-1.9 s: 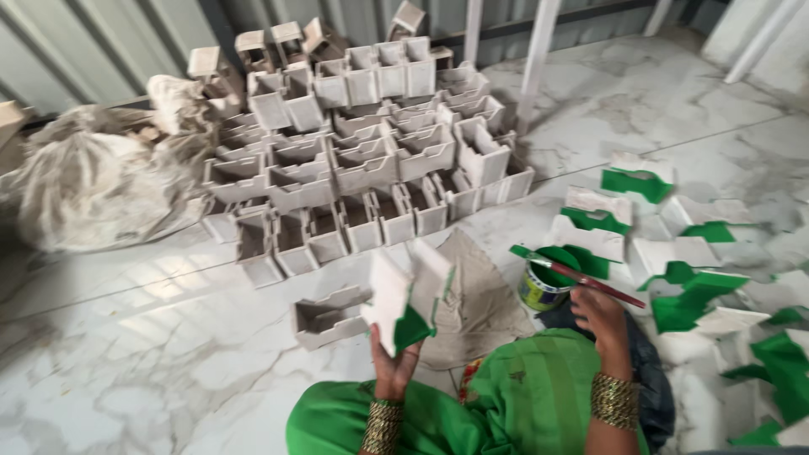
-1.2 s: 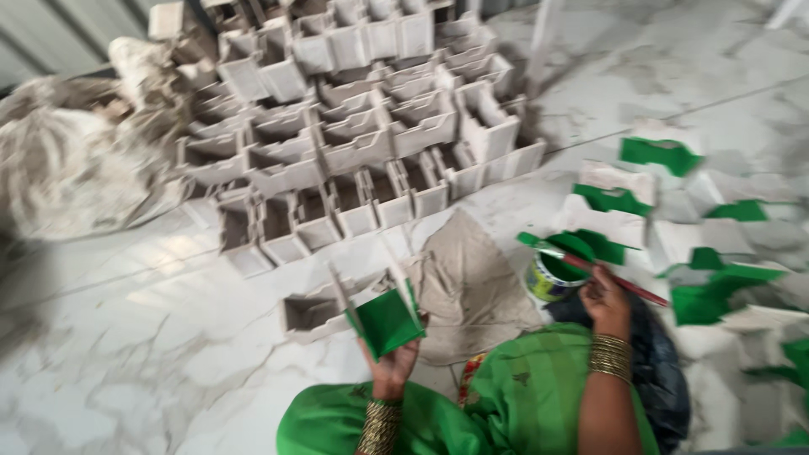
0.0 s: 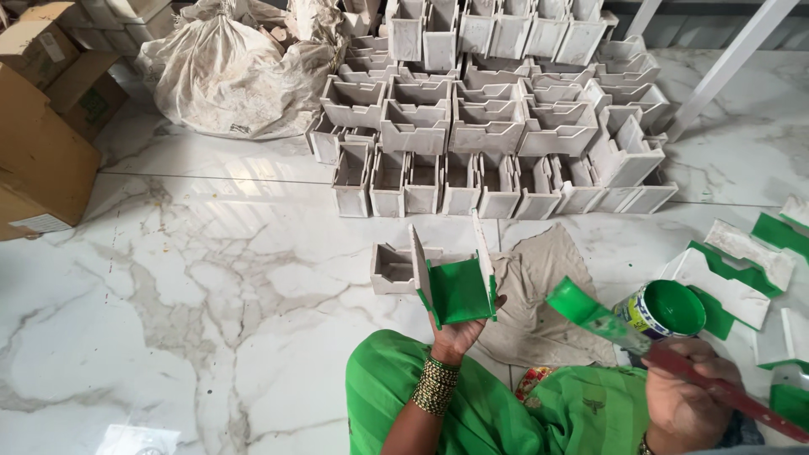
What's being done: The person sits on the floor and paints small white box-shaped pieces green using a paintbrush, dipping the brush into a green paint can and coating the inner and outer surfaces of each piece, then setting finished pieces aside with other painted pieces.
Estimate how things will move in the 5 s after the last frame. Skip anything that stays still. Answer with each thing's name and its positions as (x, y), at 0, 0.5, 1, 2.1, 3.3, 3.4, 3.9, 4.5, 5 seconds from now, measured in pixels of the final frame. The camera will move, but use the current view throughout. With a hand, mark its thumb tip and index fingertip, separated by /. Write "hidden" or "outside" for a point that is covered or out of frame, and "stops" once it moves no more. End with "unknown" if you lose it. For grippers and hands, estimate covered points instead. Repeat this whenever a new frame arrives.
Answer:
white U-shaped box piece with green painted interior: (455, 279) (450, 276) (463, 270) (390, 313) (391, 319) (386, 317) (379, 315) (379, 313) (373, 310)
red-handled paintbrush: (683, 367) (658, 370) (607, 366) (499, 387) (541, 405) (549, 396) (548, 397) (532, 411) (518, 402)
left hand: (430, 282)/(472, 265) (425, 281)/(472, 263) (427, 284)/(463, 267) (412, 280)/(436, 261) (407, 279)/(434, 259) (406, 279)/(432, 260) (407, 281)/(426, 258) stops
right hand: (688, 391)/(696, 366) (656, 393)/(668, 373) (614, 395)/(636, 385) (485, 387)/(485, 364) (534, 407)/(524, 383) (542, 398)/(534, 375) (543, 398)/(533, 376) (530, 416)/(519, 385) (524, 416)/(517, 386)

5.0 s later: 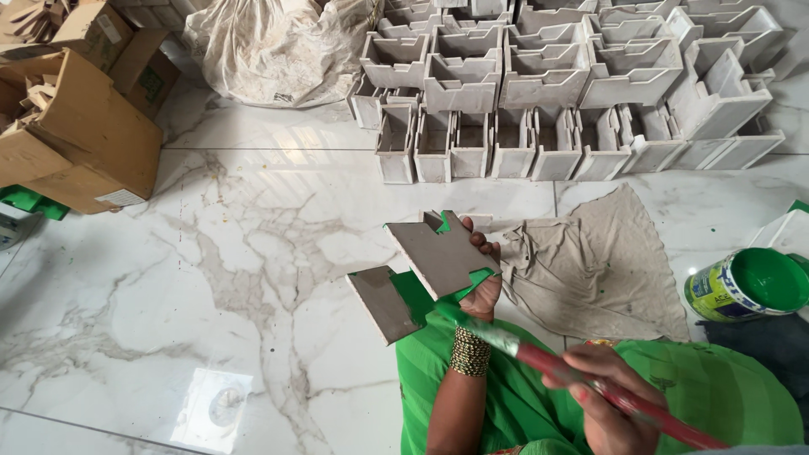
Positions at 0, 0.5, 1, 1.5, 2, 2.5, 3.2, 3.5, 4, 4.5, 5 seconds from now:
white U-shaped box piece with green painted interior: (420, 278) (429, 279) (441, 287) (433, 260) (558, 240) (550, 249) (553, 243) (562, 243) (579, 246) (582, 249) (583, 252)
red-handled paintbrush: (575, 377) (552, 357) (550, 357) (678, 388) outside outside (754, 371) (667, 345) (687, 327) (679, 327) (680, 322)
left hand: (449, 252)/(468, 223) (448, 247)/(475, 224) (450, 251)/(482, 229) (436, 244)/(448, 218) (528, 279)/(502, 238) (518, 286)/(506, 261) (529, 283)/(511, 260) (534, 280)/(519, 258) (543, 285)/(534, 259) (545, 288)/(535, 262) (543, 292)/(536, 265)
right hand: (582, 391)/(574, 360) (538, 361)/(535, 333) (527, 359)/(520, 333) (703, 409)/(695, 380) outside outside (706, 354)/(735, 338) (648, 347)/(643, 331) (670, 332)/(662, 319) (667, 336)/(657, 323) (666, 330)/(655, 319)

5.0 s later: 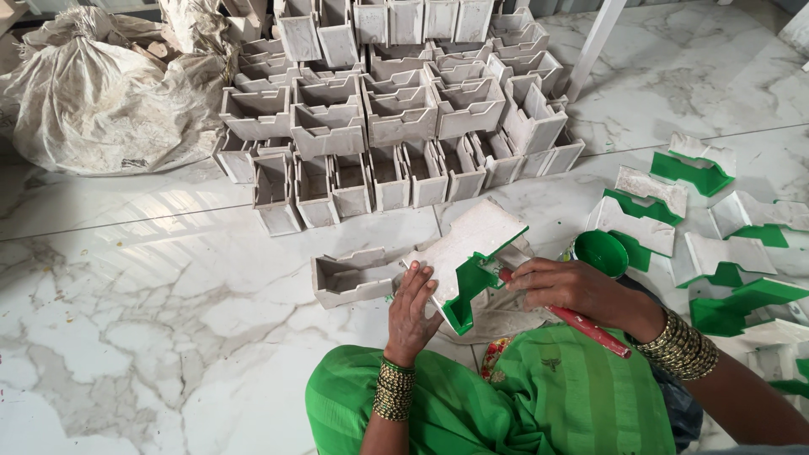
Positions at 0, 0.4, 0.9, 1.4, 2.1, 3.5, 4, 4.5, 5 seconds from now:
white U-shaped box piece with green painted interior: (468, 262) (469, 261) (465, 256) (464, 254) (445, 258) (440, 272) stops
red-handled paintbrush: (549, 302) (565, 314) (596, 325) (598, 327) (715, 268) (666, 298) (662, 303) stops
left hand: (445, 305)/(432, 282) (446, 302)/(435, 278) (442, 298)/(434, 275) (441, 296)/(434, 275) (431, 303)/(415, 274) (421, 312)/(409, 287) stops
right hand: (541, 312)/(531, 305) (555, 332)/(552, 321) (581, 338)/(573, 325) (587, 345)/(582, 334) (669, 263)/(692, 249) (654, 287)/(663, 282) stops

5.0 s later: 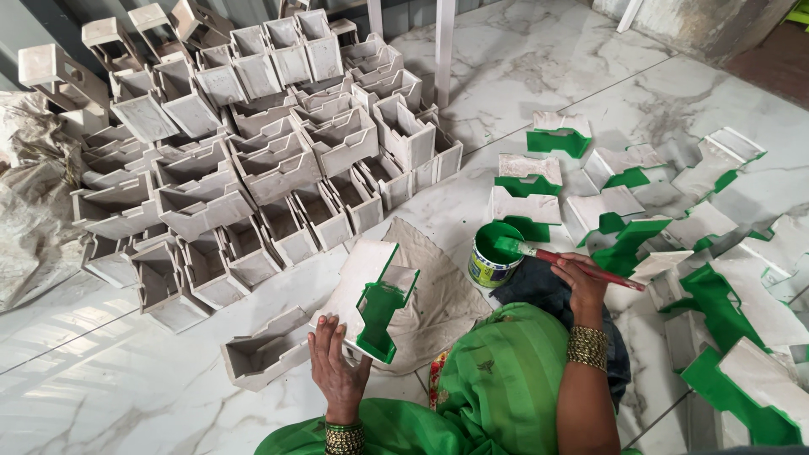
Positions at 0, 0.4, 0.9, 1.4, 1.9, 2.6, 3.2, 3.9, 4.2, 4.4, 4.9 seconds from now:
white U-shaped box piece with green painted interior: (369, 300) (372, 295) (375, 289) (378, 284) (377, 283) (378, 282) (381, 283) (378, 282) (375, 283) (375, 283) (368, 282)
red-handled paintbrush: (568, 264) (568, 253) (474, 278) (447, 266) (455, 277) (431, 273) (449, 275) (488, 288) (466, 288) (486, 288) (498, 276)
left hand: (367, 344)/(340, 326) (373, 343)/(345, 323) (374, 334)/(351, 319) (378, 330)/(355, 317) (378, 329)/(356, 317) (379, 329)/(357, 317) (375, 332)/(364, 315) (374, 331)/(363, 313) (372, 330)/(358, 313) (372, 329)/(359, 313) (368, 328)/(350, 315)
right hand: (561, 252)/(566, 246) (559, 247)/(568, 238) (447, 280)/(454, 266) (423, 269)/(430, 256) (427, 277)/(435, 265) (411, 276)/(418, 264) (425, 277)/(432, 267) (455, 289)/(462, 282) (437, 290)/(444, 278) (454, 288)/(459, 280) (467, 276)/(473, 261)

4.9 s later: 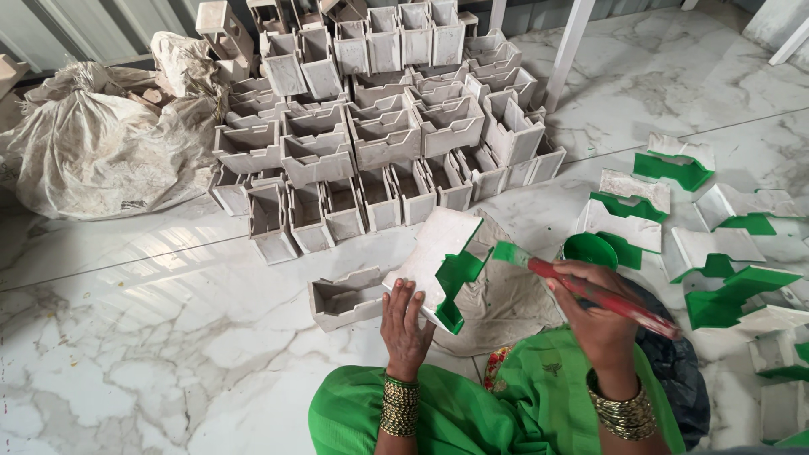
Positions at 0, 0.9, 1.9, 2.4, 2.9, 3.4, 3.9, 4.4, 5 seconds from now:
red-handled paintbrush: (584, 288) (515, 270) (551, 271) (542, 261) (584, 285) (520, 270) (571, 301) (511, 293) (564, 272)
right hand: (549, 281)/(561, 268) (504, 278)/(498, 274) (534, 282)/(531, 277) (520, 270)/(516, 263) (569, 293)/(561, 288) (505, 276)/(500, 271) (560, 314)/(549, 307) (502, 302)/(491, 294) (542, 278)/(546, 258)

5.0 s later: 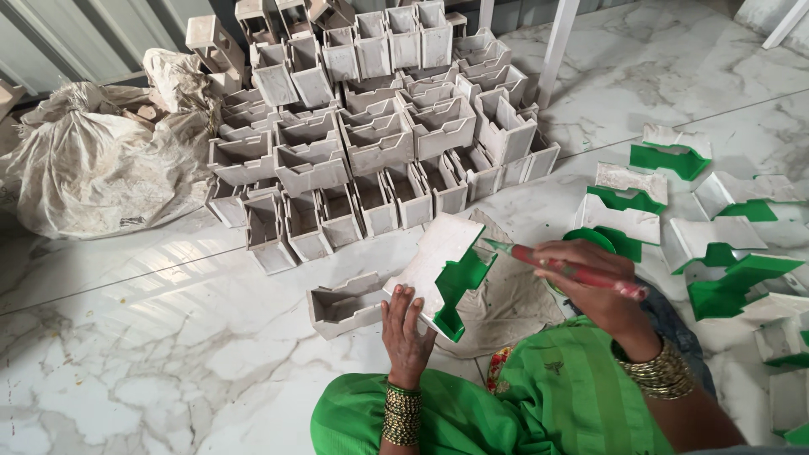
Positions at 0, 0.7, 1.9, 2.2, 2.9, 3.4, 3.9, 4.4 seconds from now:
red-handled paintbrush: (561, 268) (520, 245) (578, 258) (545, 257) (558, 262) (560, 261) (565, 263) (580, 264)
left hand: (435, 316)/(417, 299) (437, 315)/(415, 299) (432, 316)/(436, 299) (428, 316)/(433, 299) (428, 313)/(436, 298) (426, 313)/(432, 298) (426, 313)/(433, 297) (429, 315)/(424, 298)
right hand: (540, 275)/(543, 255) (496, 243)/(510, 236) (554, 263)/(560, 256) (519, 262)/(528, 251) (536, 265)/(544, 258) (538, 262)/(546, 257) (539, 260)/(546, 257) (547, 260)/(560, 250)

